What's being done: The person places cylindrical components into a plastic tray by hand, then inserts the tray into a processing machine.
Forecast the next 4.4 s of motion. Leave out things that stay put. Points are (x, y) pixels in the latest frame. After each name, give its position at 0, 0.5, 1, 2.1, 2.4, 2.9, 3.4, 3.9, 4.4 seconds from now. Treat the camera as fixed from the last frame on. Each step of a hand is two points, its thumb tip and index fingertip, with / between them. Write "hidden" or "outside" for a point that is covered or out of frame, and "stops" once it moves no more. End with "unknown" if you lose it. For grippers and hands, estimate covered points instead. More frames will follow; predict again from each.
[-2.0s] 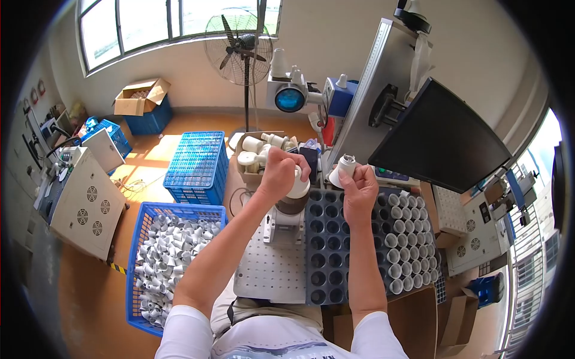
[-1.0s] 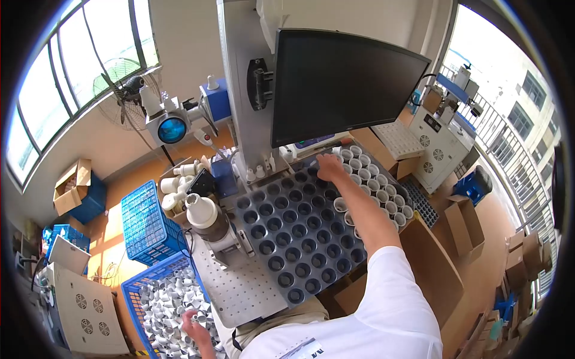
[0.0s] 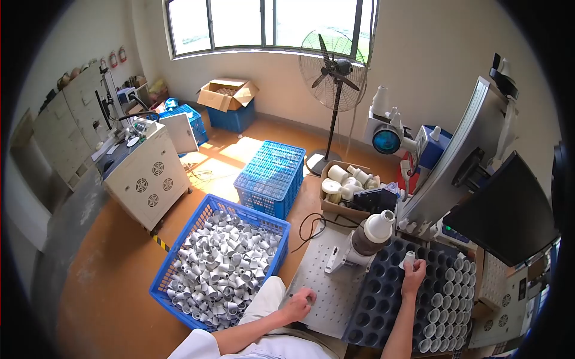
white plastic lamp cup: (380, 225) (380, 225) (380, 225) (381, 226) (310, 217) hidden hidden hidden hidden
white plastic lamp cup: (408, 261) (409, 260) (408, 261) (426, 236) (381, 226) stops
white plastic lamp cup: (449, 274) (449, 274) (449, 274) (449, 274) (449, 274) (449, 274) (428, 264) (400, 250) (398, 252)
left hand: (305, 305)/(312, 300) (304, 305)/(312, 300) (304, 304)/(312, 300) (379, 207)/(388, 209) (304, 215)/(315, 218) (202, 273)/(203, 276) (263, 272)/(269, 272) (300, 300)/(308, 298) (299, 299)/(308, 298)
right hand: (407, 262)/(414, 266) (407, 261)/(414, 267) (407, 262)/(413, 266) (429, 237)/(433, 243) (382, 233)/(392, 238) (415, 244)/(422, 241) (451, 271)/(455, 263) (397, 252)/(405, 257) (395, 253)/(404, 257)

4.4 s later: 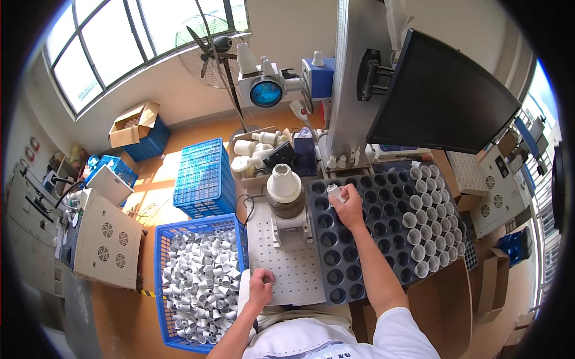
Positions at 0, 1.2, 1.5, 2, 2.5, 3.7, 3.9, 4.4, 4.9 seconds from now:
white plastic lamp cup: (283, 180) (283, 180) (283, 180) (244, 194) hidden hidden hidden hidden hidden
white plastic lamp cup: (335, 194) (335, 193) (335, 194) (284, 183) stops
white plastic lamp cup: (415, 202) (415, 202) (415, 202) (415, 202) (415, 202) (329, 191) stops
left hand: (263, 286)/(271, 280) (263, 286)/(271, 280) (252, 268)/(260, 259) (233, 194)/(247, 195) (167, 297)/(170, 297) (263, 287)/(268, 281) stops
right hand: (332, 197)/(344, 197) (331, 197)/(345, 197) (332, 197)/(345, 198) (286, 184)/(303, 186) (342, 189)/(351, 181) (328, 199)/(339, 193) (327, 198)/(340, 198) stops

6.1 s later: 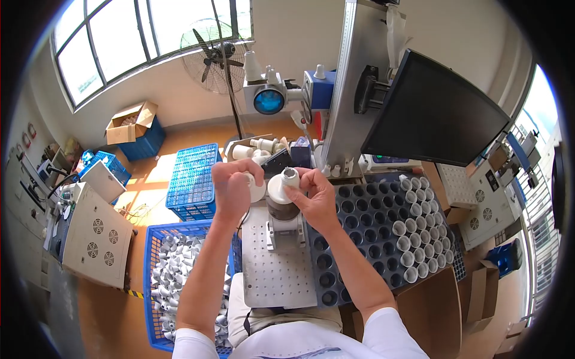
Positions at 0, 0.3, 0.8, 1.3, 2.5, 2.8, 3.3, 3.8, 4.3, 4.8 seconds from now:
white plastic lamp cup: (399, 228) (399, 228) (397, 227) (332, 214) (339, 218) (339, 218) (338, 218) (337, 193) (271, 182) (257, 180)
left hand: (242, 183)/(257, 185) (165, 259)/(169, 258) (180, 288)/(184, 287) (265, 289)/(272, 284) (264, 290)/(271, 284) (263, 290)/(271, 284) (259, 284)/(267, 280) (270, 179)/(284, 175) (169, 254)/(175, 257) (192, 277)/(196, 276)
right hand: (290, 187)/(306, 188) (284, 193)/(297, 192) (397, 233)/(396, 220) (333, 223)/(343, 210) (336, 222)/(348, 218) (336, 221)/(348, 218) (336, 221)/(349, 219) (339, 196)/(351, 202) (281, 192)/(295, 192) (403, 227)/(409, 214)

